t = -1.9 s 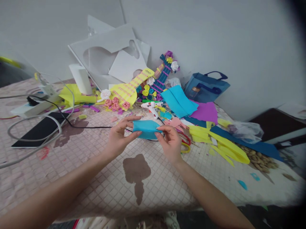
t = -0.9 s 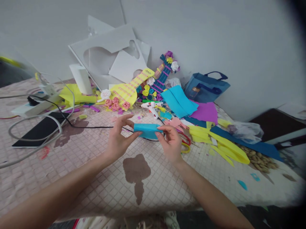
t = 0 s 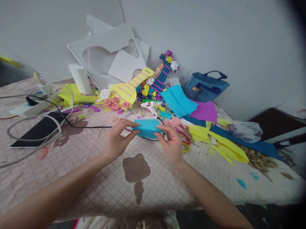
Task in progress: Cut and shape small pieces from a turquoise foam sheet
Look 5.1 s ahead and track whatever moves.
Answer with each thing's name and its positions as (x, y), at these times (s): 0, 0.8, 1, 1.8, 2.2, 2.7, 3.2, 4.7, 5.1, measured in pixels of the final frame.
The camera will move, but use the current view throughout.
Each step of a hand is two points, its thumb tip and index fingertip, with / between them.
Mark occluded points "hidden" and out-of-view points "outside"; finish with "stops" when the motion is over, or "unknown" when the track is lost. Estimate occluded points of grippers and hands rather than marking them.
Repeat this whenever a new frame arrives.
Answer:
small turquoise foam sheet: (147, 128) (147, 128) (147, 129) (147, 129) (147, 129) (147, 132) (140, 138) (144, 137) (144, 135)
left hand: (138, 131)/(138, 127) (139, 131)/(138, 129) (139, 130)/(138, 129) (139, 130)/(138, 129) (139, 130)/(138, 128) (139, 131)/(137, 130) (145, 141)/(145, 136) (144, 137)/(144, 137) (141, 133)/(139, 133)
right hand: (157, 133)/(157, 128) (157, 133)/(157, 130) (158, 133)/(158, 130) (158, 132)/(158, 129) (158, 132)/(159, 132) (158, 133)/(159, 133) (151, 138)/(152, 140) (148, 141)/(149, 136) (156, 134)/(155, 132)

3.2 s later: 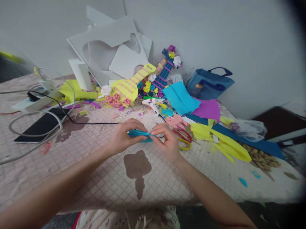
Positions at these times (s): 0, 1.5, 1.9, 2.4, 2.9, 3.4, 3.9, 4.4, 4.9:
small turquoise foam sheet: (141, 135) (146, 134) (145, 132) (146, 132) (149, 128) (144, 121) (146, 127) (143, 128) (143, 128)
left hand: (146, 138)/(146, 132) (146, 134)/(145, 133) (142, 130)/(141, 129) (140, 126)/(142, 126) (141, 122)/(148, 132) (137, 121)/(142, 120) (136, 119)/(143, 123) (141, 124)/(141, 126) (141, 127)/(141, 124)
right hand: (152, 135)/(154, 137) (150, 137)/(151, 133) (158, 131)/(156, 129) (155, 130)/(156, 132) (156, 134)/(150, 134) (161, 125)/(160, 119) (154, 129)/(154, 128) (152, 131)/(155, 132) (153, 130)/(157, 131)

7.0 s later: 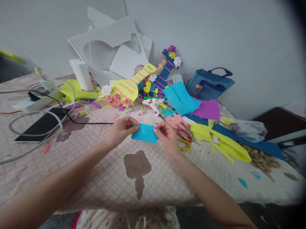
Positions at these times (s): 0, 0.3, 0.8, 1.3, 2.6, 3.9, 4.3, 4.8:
small turquoise foam sheet: (145, 133) (145, 132) (142, 135) (144, 133) (141, 133) (137, 135) (139, 142) (140, 134)
left hand: (142, 129)/(137, 126) (142, 128)/(140, 118) (145, 132)/(141, 123) (139, 122)/(141, 120) (140, 128)/(138, 121) (139, 124)/(136, 121) (144, 132)/(141, 127) (136, 117)/(136, 117)
right hand: (155, 129)/(156, 129) (156, 130)/(158, 127) (153, 134)/(154, 131) (155, 132)/(158, 128) (156, 128)/(153, 129) (146, 139)/(148, 140) (144, 138)/(147, 143) (147, 135)/(149, 139)

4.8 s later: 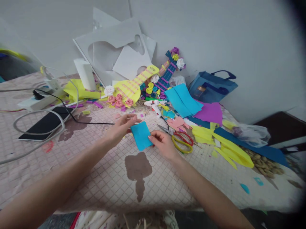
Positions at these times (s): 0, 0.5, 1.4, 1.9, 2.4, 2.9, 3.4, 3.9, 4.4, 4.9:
small turquoise foam sheet: (142, 135) (142, 131) (136, 143) (136, 142) (140, 136) (141, 139) (139, 139) (138, 128) stops
red and yellow handled scissors: (179, 138) (179, 138) (179, 138) (179, 138) (179, 138) (179, 138) (179, 138) (179, 138) (180, 138) (155, 127)
left hand: (138, 119)/(138, 118) (137, 119)/(138, 129) (143, 132)/(139, 128) (142, 131)/(139, 127) (143, 129)/(138, 122) (144, 133)/(141, 123) (140, 123)/(138, 123) (141, 128)/(139, 126) stops
right hand: (149, 137)/(151, 141) (148, 134)/(150, 139) (141, 140)/(145, 145) (142, 141)/(145, 144) (146, 137)/(149, 141) (146, 136)/(150, 142) (143, 141)/(149, 144) (167, 135)/(168, 134) (181, 141)/(184, 140) (146, 135)/(151, 130)

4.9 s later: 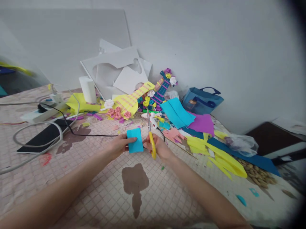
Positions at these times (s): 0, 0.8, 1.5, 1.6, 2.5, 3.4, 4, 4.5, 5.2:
small turquoise foam sheet: (135, 141) (127, 126) (124, 123) (124, 123) (127, 125) (127, 126) (126, 125) (129, 128) (128, 129)
red and yellow handled scissors: (151, 138) (146, 152) (140, 157) (141, 156) (142, 155) stops
left hand: (139, 139)/(138, 137) (130, 129)/(128, 127) (125, 124)/(124, 123) (125, 124)/(125, 124) (130, 131)/(129, 128) (131, 132)/(130, 128) (130, 132)/(131, 127) (132, 135)/(134, 130) (132, 135)/(134, 130)
right hand: (143, 145)/(148, 141) (156, 144)/(138, 160) (150, 146)/(134, 169) (150, 146)/(134, 168) (154, 144)/(137, 168) (152, 145)/(140, 164) (152, 147)/(141, 165) (152, 144)/(138, 164) (151, 145)/(140, 163)

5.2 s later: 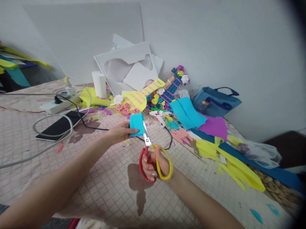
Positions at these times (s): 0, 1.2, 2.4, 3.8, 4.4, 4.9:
small turquoise foam sheet: (137, 125) (138, 128) (140, 131) (141, 133) (146, 138) (147, 141)
red and yellow handled scissors: (152, 153) (152, 151) (154, 150) (154, 149) (166, 139) (166, 139)
left hand: (140, 132)/(142, 127) (142, 135)/(144, 130) (144, 138)/(146, 132) (145, 141)/(148, 135) (146, 144)/(150, 138) (147, 145)/(149, 144)
right hand: (159, 144)/(147, 161) (159, 144)/(146, 160) (161, 141)/(146, 158) (160, 142)/(148, 156) (157, 139)/(160, 141) (155, 142)/(159, 142)

